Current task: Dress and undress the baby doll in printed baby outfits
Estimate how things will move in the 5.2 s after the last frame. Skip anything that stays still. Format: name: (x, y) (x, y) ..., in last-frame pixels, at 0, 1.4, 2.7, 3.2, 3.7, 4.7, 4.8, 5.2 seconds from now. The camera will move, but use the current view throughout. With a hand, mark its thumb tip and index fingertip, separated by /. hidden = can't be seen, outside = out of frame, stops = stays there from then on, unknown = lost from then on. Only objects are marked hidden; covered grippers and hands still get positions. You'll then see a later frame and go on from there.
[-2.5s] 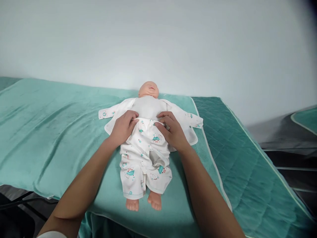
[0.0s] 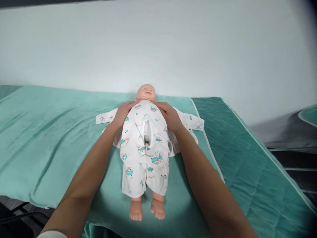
white printed baby pants: (146, 148) (145, 149) (145, 150) (146, 151) (146, 146) (143, 149) (143, 152) (140, 163)
left hand: (135, 111)/(140, 104) (132, 123)/(133, 119) (134, 122)/(136, 123) unknown
right hand: (158, 107)/(151, 105) (161, 121)/(161, 123) (159, 125)/(155, 121) (157, 125)/(154, 121) (163, 121)/(161, 121) (161, 190)/(157, 185) (161, 194)/(157, 194) (173, 220)/(165, 220)

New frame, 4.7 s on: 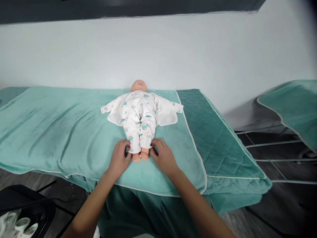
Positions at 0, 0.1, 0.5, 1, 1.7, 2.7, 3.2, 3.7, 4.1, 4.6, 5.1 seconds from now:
white printed baby pants: (139, 124) (139, 125) (138, 129) (139, 126) (138, 128) (138, 129) (138, 126) (138, 126) (137, 128) (138, 129) (137, 133)
left hand: (129, 151)/(131, 146) (129, 150)/(130, 150) (124, 161)/(126, 161) (145, 152)/(145, 149) (132, 164)/(131, 153) (118, 138)/(121, 132) (131, 124)/(132, 120) (130, 125)/(130, 123) (123, 130)/(123, 134) (124, 133)/(124, 137) (114, 124)/(115, 125)
right hand: (152, 149)/(150, 146) (153, 149)/(150, 149) (159, 159)/(154, 158) (152, 151)/(151, 151) (149, 165)/(145, 158) (159, 133)/(153, 126) (151, 128)/(150, 129) (153, 127)/(152, 131) (152, 129)/(151, 132) (154, 132)/(153, 135) (171, 118)/(173, 119)

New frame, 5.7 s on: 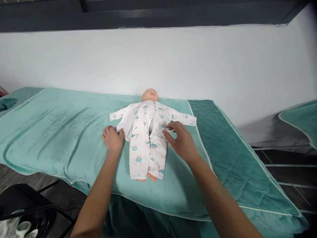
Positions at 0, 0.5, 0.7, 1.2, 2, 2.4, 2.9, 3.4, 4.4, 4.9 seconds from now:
left hand: (121, 130)/(117, 129) (140, 130)/(141, 131) (147, 137)/(150, 137) (149, 98)/(152, 98) (146, 100)/(147, 98) (150, 101)/(150, 101) (150, 97)/(150, 99) (152, 99)/(151, 101) (151, 104)/(152, 100) (151, 103)/(153, 101)
right hand: (165, 132)/(166, 130) (160, 141)/(162, 141) (164, 131)/(164, 134) (153, 102)/(158, 104) (156, 100)/(153, 100) (154, 101)/(152, 101) (154, 100)/(153, 99) (153, 102)/(153, 101) (152, 106)/(152, 102) (153, 105)/(154, 103)

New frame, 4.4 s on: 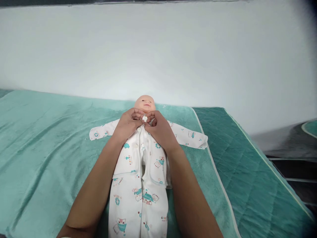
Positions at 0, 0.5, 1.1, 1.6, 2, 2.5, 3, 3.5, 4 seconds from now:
left hand: (144, 123)/(145, 115) (144, 120)/(147, 116) (140, 121)/(147, 118) (135, 126)/(140, 124) (141, 134)/(140, 135) (148, 134)/(147, 135) (146, 135)/(144, 136) (145, 138)/(142, 135) (147, 137)/(139, 132)
right hand: (146, 125)/(146, 118) (147, 123)/(148, 118) (151, 121)/(146, 124) (145, 139)/(145, 126) (148, 139)/(150, 140) (153, 136)/(152, 137) (146, 138)/(145, 135) (142, 140)/(141, 136) (141, 142)/(143, 132)

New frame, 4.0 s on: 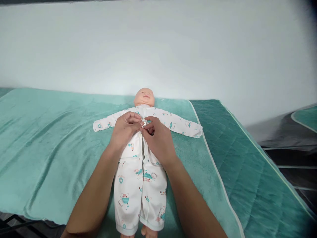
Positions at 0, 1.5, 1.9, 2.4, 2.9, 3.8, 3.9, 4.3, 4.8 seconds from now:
left hand: (147, 123)/(141, 120) (143, 137)/(140, 138) (144, 136)/(141, 138) (146, 140)/(142, 141) (138, 140)/(142, 139) (139, 137)/(135, 145) (140, 137)/(134, 146) (137, 119)/(144, 114) (145, 120)/(149, 117)
right hand: (142, 129)/(143, 120) (142, 134)/(145, 144) (143, 132)/(146, 145) (146, 130)/(147, 139) (146, 130)/(146, 140) (148, 130)/(147, 140) (152, 129)/(149, 137) (151, 129)/(146, 122) (147, 130)/(143, 120)

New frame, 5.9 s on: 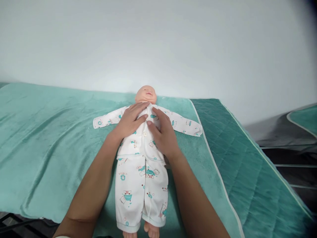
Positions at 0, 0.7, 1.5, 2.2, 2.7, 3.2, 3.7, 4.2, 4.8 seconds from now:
left hand: (147, 115)/(153, 104) (142, 116)/(147, 110) (95, 124)/(95, 112) (104, 182)/(108, 168) (118, 235)/(115, 223) outside (146, 229)/(151, 227) (136, 233)/(144, 232) (127, 232)/(130, 234)
right hand: (149, 122)/(151, 108) (158, 116)/(156, 109) (185, 139)/(193, 129) (176, 200)/(172, 187) (162, 227)/(159, 211) outside/(154, 237) outside/(154, 232) outside (171, 222)/(169, 213)

